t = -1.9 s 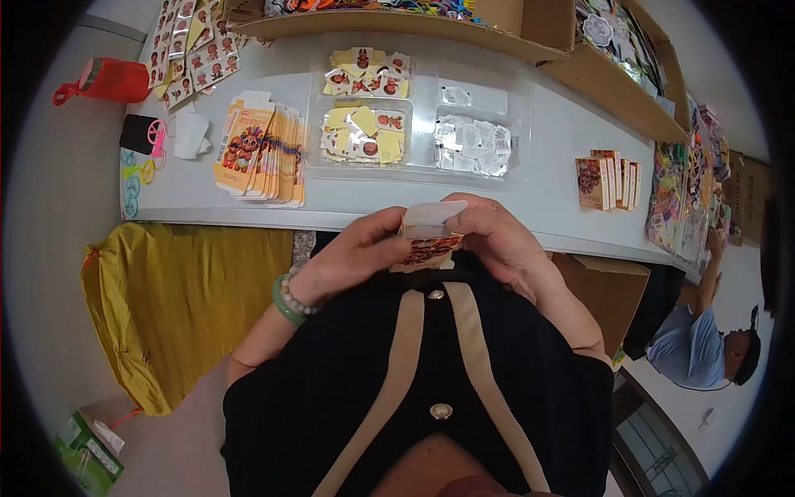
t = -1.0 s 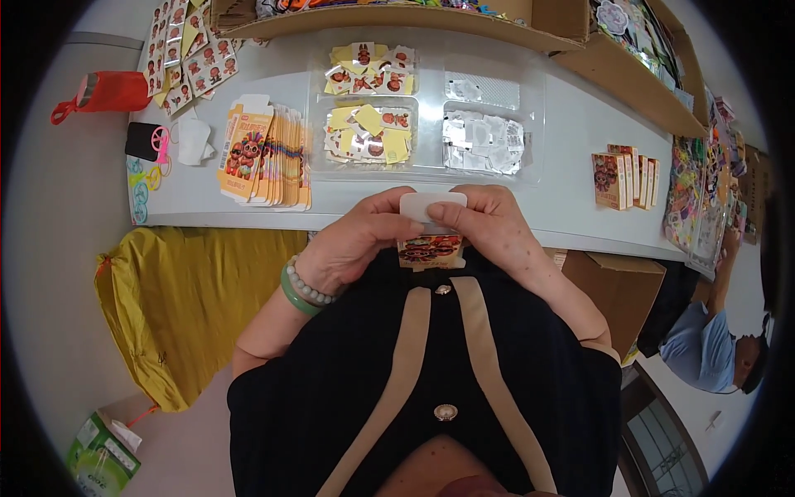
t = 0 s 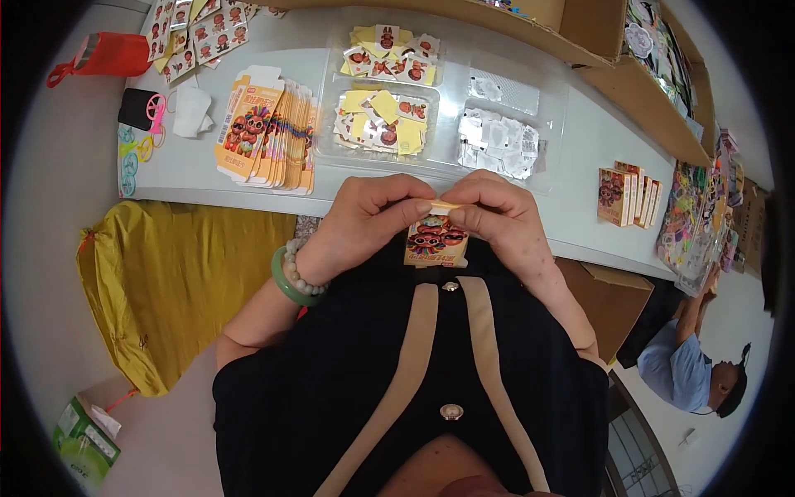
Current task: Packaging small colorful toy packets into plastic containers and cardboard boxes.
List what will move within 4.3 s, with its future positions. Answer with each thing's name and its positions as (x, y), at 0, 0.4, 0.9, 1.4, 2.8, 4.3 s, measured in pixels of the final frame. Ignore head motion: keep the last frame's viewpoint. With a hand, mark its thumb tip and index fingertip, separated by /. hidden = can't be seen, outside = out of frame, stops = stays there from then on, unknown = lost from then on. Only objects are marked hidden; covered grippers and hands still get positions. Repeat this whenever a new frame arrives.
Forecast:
orange cartoon carton: (436, 235) (432, 234) (449, 229) (617, 191) (605, 117) (612, 120)
row of closed orange cartons: (630, 196) (630, 196) (630, 196) (630, 196) (634, 142) (641, 137)
left hand: (424, 211)/(432, 200) (414, 216)/(427, 202) (410, 210)/(420, 197) (475, 211)/(485, 202) (604, 157)/(590, 109) (272, 137)/(226, 111)
right hand: (455, 218)/(444, 205) (455, 221)/(440, 207) (447, 228)/(439, 197) (615, 202)/(638, 185) (616, 155)/(652, 153) (471, 118)/(466, 110)

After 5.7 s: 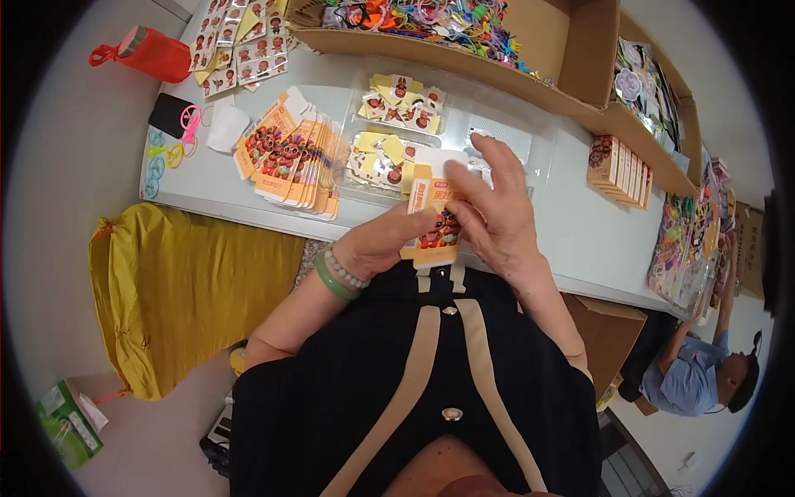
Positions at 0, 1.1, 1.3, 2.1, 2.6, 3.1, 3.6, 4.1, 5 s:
orange cartoon carton: (434, 214) (459, 216) (469, 215) (464, 242) (470, 247) (467, 251) (464, 252) (462, 258) (507, 185)
left hand: (435, 213)/(460, 188) (453, 212)/(457, 200) (454, 218)/(458, 190) (447, 234)/(449, 225) (458, 239)/(452, 205) (455, 245)/(457, 197) (449, 246)/(457, 203) (448, 247)/(462, 224) (454, 202)/(463, 157)
right hand: (460, 201)/(458, 167) (479, 206)/(486, 173) (486, 209)/(496, 180) (481, 236)/(481, 209) (481, 223)/(478, 217) (482, 227)/(474, 222) (489, 230)/(476, 217) (493, 244)/(480, 227) (501, 212)/(497, 190)

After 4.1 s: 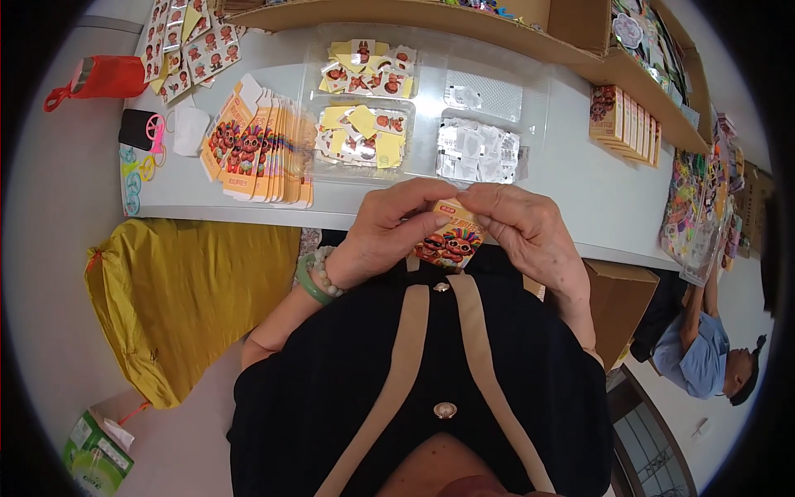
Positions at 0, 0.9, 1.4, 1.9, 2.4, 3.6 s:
orange cartoon carton: (450, 235) (490, 148) (446, 111) (452, 97) (457, 130) (416, 108)
pale purple flower-shaped card: (627, 32) (627, 32) (624, 29) (658, 53) (467, 95) hidden
left hand: (435, 222)/(449, 195) (432, 175)/(438, 120) (453, 137)/(461, 94) (471, 130)/(466, 92) (477, 165)/(479, 128) (430, 140)/(432, 104)
right hand: (485, 215)/(468, 198) (491, 178)/(484, 154) (632, 39)/(635, 22) (670, 54)/(671, 53) (508, 118)/(493, 100) (533, 31)/(525, 30)

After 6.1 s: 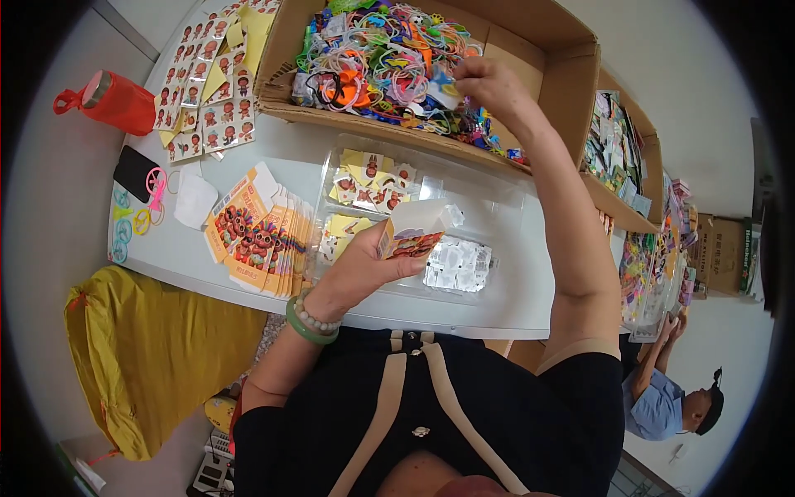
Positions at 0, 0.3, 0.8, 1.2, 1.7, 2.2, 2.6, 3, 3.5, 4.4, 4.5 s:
orange cartoon carton: (414, 234) (417, 236) (433, 249) (422, 265) (399, 240) (414, 249) (422, 255) (424, 257) (426, 255) (328, 244) (312, 234)
small blue and yellow toy: (443, 84) (484, 100) (459, 215) hidden hidden hidden hidden hidden hidden hidden hidden
small silver sachet: hidden hidden hidden hidden hidden (463, 247) (469, 245) (469, 238) (496, 247) hidden hidden
left hand: (423, 264)/(425, 229) (428, 270)/(432, 233) (441, 283)/(443, 244) (440, 299)/(442, 262) (417, 270)/(413, 229) (418, 272)/(418, 233) (431, 281)/(431, 246) (434, 282)/(430, 250) (439, 283)/(438, 245) (353, 275)/(340, 219) (340, 264)/(326, 212)
right hand: (455, 85)/(454, 84) (497, 97)/(494, 90) (483, 211)/(481, 205) (475, 282)/(451, 269) (489, 268)/(479, 251) (486, 259)/(480, 246) (490, 260)/(487, 255) (482, 243)/(480, 229) (503, 251)/(503, 250) (423, 244)/(421, 235) (411, 245)/(407, 237)

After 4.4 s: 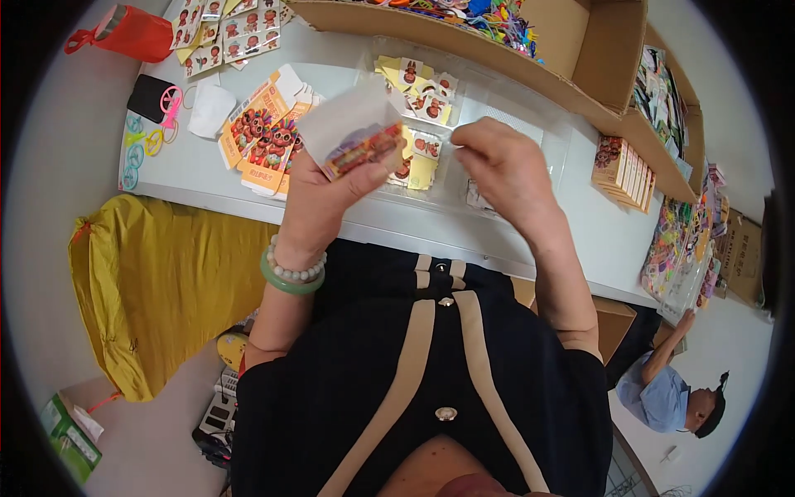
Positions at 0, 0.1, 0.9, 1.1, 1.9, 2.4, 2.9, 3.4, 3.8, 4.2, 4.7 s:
orange cartoon carton: (356, 137) (337, 125) (338, 131) (351, 135) (423, 166) (460, 196) (483, 257) (468, 268) (467, 259) (472, 261) (463, 265)
left hand: (383, 169)/(371, 114) (368, 156)/(356, 106) (380, 158)/(372, 119) (392, 161)/(385, 124) (434, 197)/(436, 143) (457, 232)/(463, 180) (474, 276)/(479, 227) (440, 241)/(455, 233) (445, 233)/(457, 226) (452, 232)/(463, 225) (437, 239)/(455, 227)
right hand: (462, 152)/(461, 143) (449, 154)/(444, 146) (428, 145)/(429, 140) (454, 130)/(450, 122) (486, 155)/(475, 146) (502, 184)/(485, 166) (495, 234)/(474, 230) (473, 250)/(455, 239) (474, 257)/(469, 233) (476, 240)/(473, 235) (475, 254)/(466, 235)

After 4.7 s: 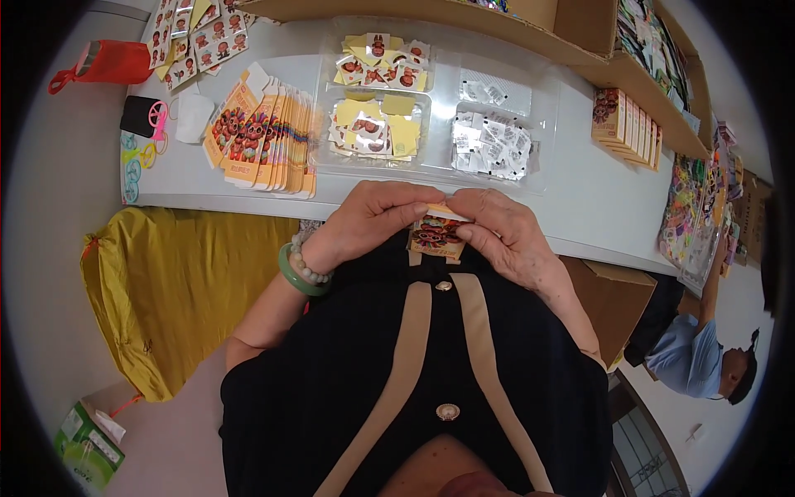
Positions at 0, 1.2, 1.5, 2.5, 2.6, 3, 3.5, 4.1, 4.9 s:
orange cartoon carton: (440, 232) (497, 173) (504, 167) (605, 110) stops
orange cartoon carton: (231, 119) (231, 119) (231, 119) (245, 100) (241, 109) (257, 105) (344, 85) (432, 177) (416, 191)
left hand: (423, 211)/(442, 197) (454, 160)/(462, 130) (468, 164)/(481, 132) (303, 129)/(278, 101) (279, 131)/(242, 102) (253, 134)/(243, 85) (320, 116)/(314, 69) (418, 163)/(446, 141) (394, 200)/(456, 153)
right hand: (465, 223)/(453, 204) (490, 197)/(502, 154) (494, 193)/(506, 154) (607, 120)/(617, 112) (598, 118)/(607, 110) (564, 106)/(565, 95) (433, 142)/(420, 104) (464, 150)/(460, 123) (496, 217)/(466, 170)

